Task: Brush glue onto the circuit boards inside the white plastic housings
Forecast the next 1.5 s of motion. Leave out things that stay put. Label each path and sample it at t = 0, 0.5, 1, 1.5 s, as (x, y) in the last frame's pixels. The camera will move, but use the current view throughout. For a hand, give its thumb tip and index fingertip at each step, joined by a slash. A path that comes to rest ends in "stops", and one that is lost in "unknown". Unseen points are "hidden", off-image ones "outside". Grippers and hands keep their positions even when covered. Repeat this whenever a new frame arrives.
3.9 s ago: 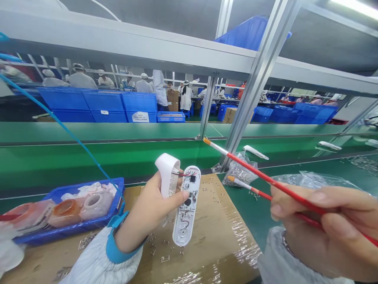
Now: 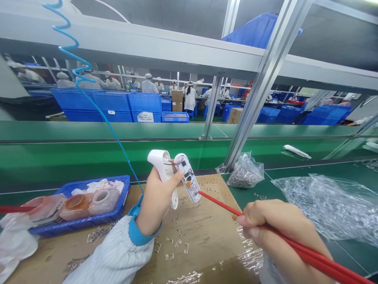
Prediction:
pair of red-handled brushes: (263, 226) (272, 221) (240, 231) (247, 228)
left hand: (184, 168)/(174, 161) (180, 164)/(173, 160) (177, 163)/(169, 158) (180, 167)/(172, 161)
right hand: (250, 220)/(247, 231) (302, 244)/(278, 231) (253, 243)/(239, 257) (252, 227)/(250, 255)

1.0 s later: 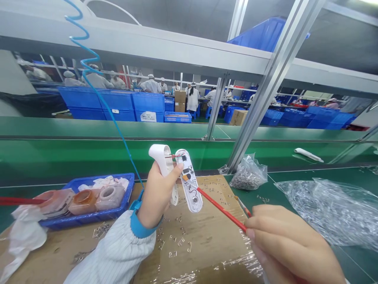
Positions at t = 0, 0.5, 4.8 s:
pair of red-handled brushes: (248, 229) (254, 227) (141, 247)
right hand: (261, 240)/(247, 253) (259, 226)/(257, 252) (129, 245)/(138, 249)

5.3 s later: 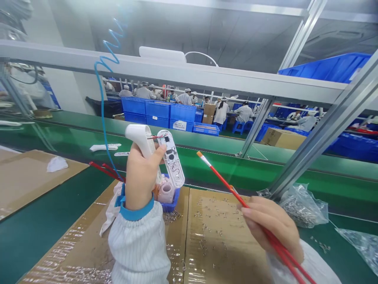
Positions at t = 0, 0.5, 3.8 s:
pair of red-handled brushes: (254, 215) (255, 225) outside
white plastic housing with circuit board: (158, 155) (183, 158) (267, 170)
left hand: (165, 144)/(155, 140) (187, 150)/(177, 145) unknown
right hand: (249, 215)/(243, 212) (254, 229)/(246, 225) (368, 203)/(366, 196)

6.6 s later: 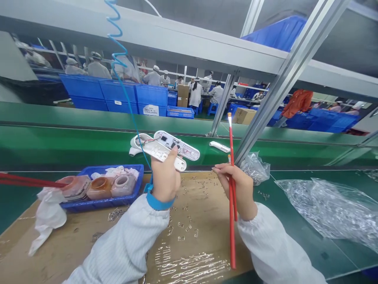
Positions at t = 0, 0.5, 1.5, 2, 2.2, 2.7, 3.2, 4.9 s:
pair of red-handled brushes: (232, 185) (209, 184) (278, 186) (288, 194) (291, 195) (338, 189) (308, 185) (350, 172)
white plastic housing with circuit board: (167, 149) (173, 158) (191, 158) (194, 159) (195, 160) (204, 167) (202, 166) (208, 151)
left hand: (178, 146)/(162, 135) (188, 157)/(177, 147) (198, 157)/(191, 149) (201, 161)/(194, 155) (202, 160)/(195, 154) (209, 167)/(205, 161) (207, 166)/(202, 160) (185, 138)/(180, 135)
right hand: (216, 173)/(215, 173) (200, 175)/(196, 177) (289, 192)/(260, 187) (296, 197)/(276, 206) (300, 199)/(284, 211) outside/(345, 211) (349, 190)/(306, 195) (352, 162)/(332, 163)

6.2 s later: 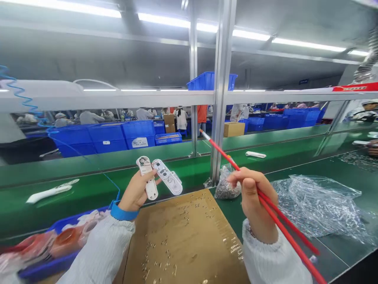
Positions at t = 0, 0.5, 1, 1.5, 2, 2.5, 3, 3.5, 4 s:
pair of red-handled brushes: (254, 189) (182, 212) (173, 225) (193, 200) (166, 202) (152, 213) (154, 211) (140, 224) (201, 184)
white plastic housing with circuit board: (159, 177) (88, 189) (67, 193) (45, 201) (44, 209) (37, 210) (29, 210) (40, 202) (94, 193)
left hand: (157, 170)/(156, 166) (109, 177)/(105, 174) (107, 176)/(103, 173) (121, 177)/(118, 173) (131, 184)/(122, 183) (125, 186)/(116, 187) (121, 185)/(112, 186) (122, 184)/(113, 181) (151, 181)/(148, 178)
right hand: (247, 181)/(234, 179) (174, 209)/(174, 214) (165, 227)/(168, 226) (179, 193)/(178, 194) (155, 199)/(152, 200) (149, 201)/(144, 205) (147, 201)/(145, 201) (138, 213)/(132, 207) (202, 190)/(192, 182)

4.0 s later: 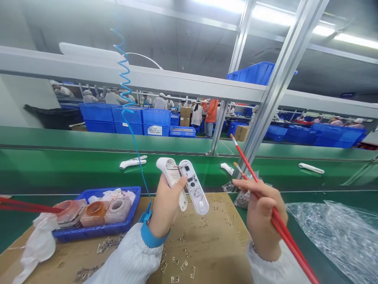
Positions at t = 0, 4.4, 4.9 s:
pair of red-handled brushes: (263, 193) outside (316, 244)
white plastic housing with circuit board: (184, 185) (183, 166) (209, 206)
left hand: (186, 173)/(179, 168) (191, 160)/(185, 158) (200, 182)/(210, 182)
right hand: (268, 202)/(245, 186) (373, 244)/(360, 246) (326, 258)/(313, 270)

